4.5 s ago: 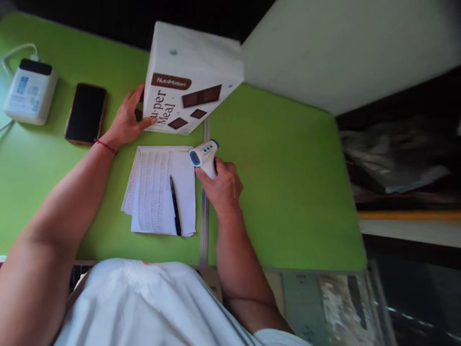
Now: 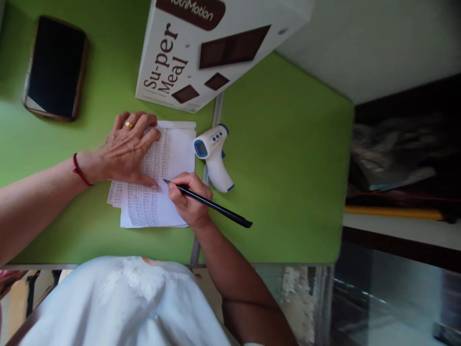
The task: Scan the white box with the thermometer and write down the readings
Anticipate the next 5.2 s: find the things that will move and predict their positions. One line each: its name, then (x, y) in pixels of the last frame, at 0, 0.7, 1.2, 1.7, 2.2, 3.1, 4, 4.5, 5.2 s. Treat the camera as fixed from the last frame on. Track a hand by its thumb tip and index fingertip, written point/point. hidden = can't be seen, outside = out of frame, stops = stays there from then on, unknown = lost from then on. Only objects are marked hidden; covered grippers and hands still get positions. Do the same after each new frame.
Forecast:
white and blue infrared thermometer: (214, 154) (214, 154) (214, 154) (214, 154) (214, 154) (214, 154) (214, 154) (214, 154) (211, 142)
black pen: (208, 203) (203, 203) (208, 202) (206, 202) (207, 202) (212, 202) (210, 202) (196, 200) (174, 195)
left hand: (160, 186)/(162, 140) (158, 186)/(160, 122) (160, 186)/(157, 121) (158, 186)/(158, 122) (158, 187)/(158, 120) stops
right hand: (169, 183)/(171, 189) (166, 184)/(168, 189) (169, 182)/(172, 188) (168, 182)/(171, 189) (170, 182)/(173, 190) (173, 181)/(176, 189) (172, 181)/(176, 189) (187, 177)/(174, 171) (197, 160)/(202, 148)

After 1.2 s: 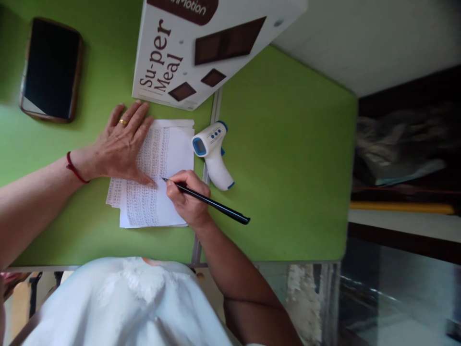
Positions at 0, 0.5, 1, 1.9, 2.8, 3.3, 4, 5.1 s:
white Super Meal box: (201, 43) (201, 43) (201, 43) (201, 43) (201, 43) (201, 43) hidden (213, 43)
white and blue infrared thermometer: (212, 152) (212, 152) (212, 152) (212, 152) (212, 152) (212, 152) (208, 140) (208, 136)
black pen: (207, 201) (205, 201) (206, 201) (211, 201) (209, 201) (195, 199) (173, 195) (173, 195)
right hand: (167, 181)/(171, 188) (167, 181)/(170, 189) (168, 182)/(172, 190) (172, 181)/(175, 188) (171, 180)/(175, 189) (186, 176)/(173, 171) (196, 159)/(201, 147) (199, 149)/(186, 153)

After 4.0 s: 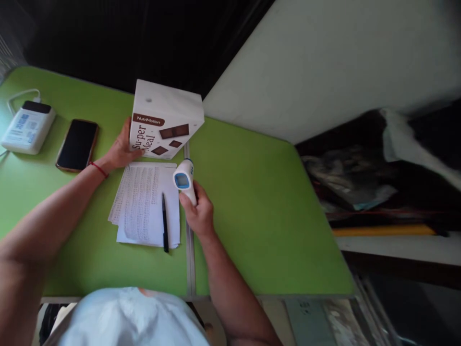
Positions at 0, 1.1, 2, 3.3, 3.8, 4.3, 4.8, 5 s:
black pen: (165, 223) (165, 223) (165, 223) (184, 222) (193, 216) (190, 223) stops
right hand: (180, 195)/(185, 186) (178, 188)/(173, 191) (177, 195)/(174, 196) (175, 213)/(182, 198) (175, 205)/(166, 200) (162, 210)/(164, 214) stops

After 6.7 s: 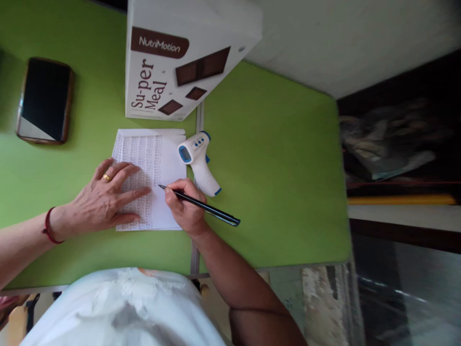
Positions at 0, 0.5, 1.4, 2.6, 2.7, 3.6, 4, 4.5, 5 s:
white Super Meal box: (182, 59) (182, 59) (182, 59) (182, 59) (182, 59) (182, 59) (182, 59) (182, 59) (172, 54)
black pen: (200, 204) (198, 204) (198, 205) (201, 204) (202, 204) (201, 204) (204, 204) (175, 202) (176, 206)
left hand: (138, 212)/(149, 190) (138, 213)/(149, 190) (138, 212)/(150, 191) (138, 211)/(149, 190) (137, 211)/(150, 190) (137, 211)/(149, 191) (137, 211)/(150, 190) (138, 213)/(137, 180) (134, 118)/(123, 64)
right hand: (167, 189)/(167, 193) (165, 189)/(167, 194) (165, 189)/(167, 194) (168, 189)/(170, 194) (168, 189)/(170, 195) (168, 189)/(169, 193) (171, 187)/(170, 190) (179, 185)/(161, 181) (184, 169)/(195, 157)

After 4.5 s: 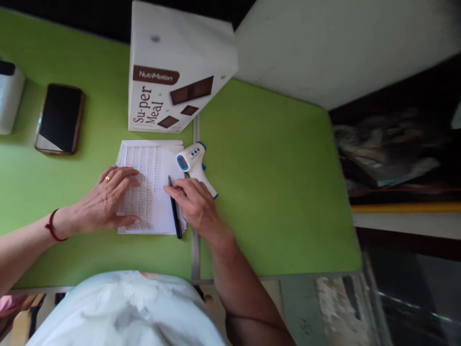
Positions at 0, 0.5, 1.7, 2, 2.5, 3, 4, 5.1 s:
white Super Meal box: (176, 72) (170, 79) (191, 99) (191, 97) (191, 96) (192, 97) (161, 61) (174, 79)
left hand: (140, 217)/(139, 186) (138, 131)/(128, 86) (158, 141)/(148, 122) (160, 140)/(148, 121) (160, 141)/(152, 119) (160, 140)/(151, 121) (137, 115)/(125, 92) (142, 209)/(143, 197)
right hand: (179, 192)/(162, 187) (184, 176)/(194, 165) (185, 174)/(171, 170) (184, 173)/(174, 167) (179, 178)/(173, 172) (180, 180)/(172, 174) (183, 184)/(174, 181) (175, 186)/(181, 184)

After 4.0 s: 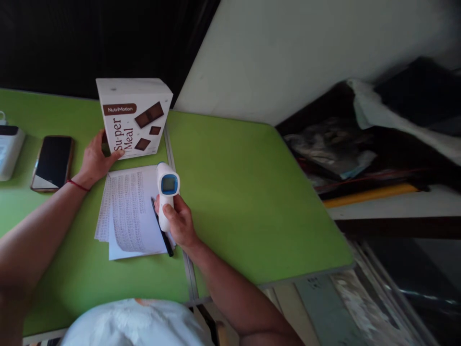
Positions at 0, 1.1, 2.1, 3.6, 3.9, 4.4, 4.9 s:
white Super Meal box: (134, 117) (141, 131) stops
black pen: (163, 231) (163, 231) (182, 234) stops
left hand: (122, 153)/(111, 137) (132, 232)/(133, 221) (141, 254)/(143, 240) stops
right hand: (164, 205)/(159, 203) (161, 208)/(166, 205) (157, 221)/(154, 216) (152, 219)/(155, 227) stops

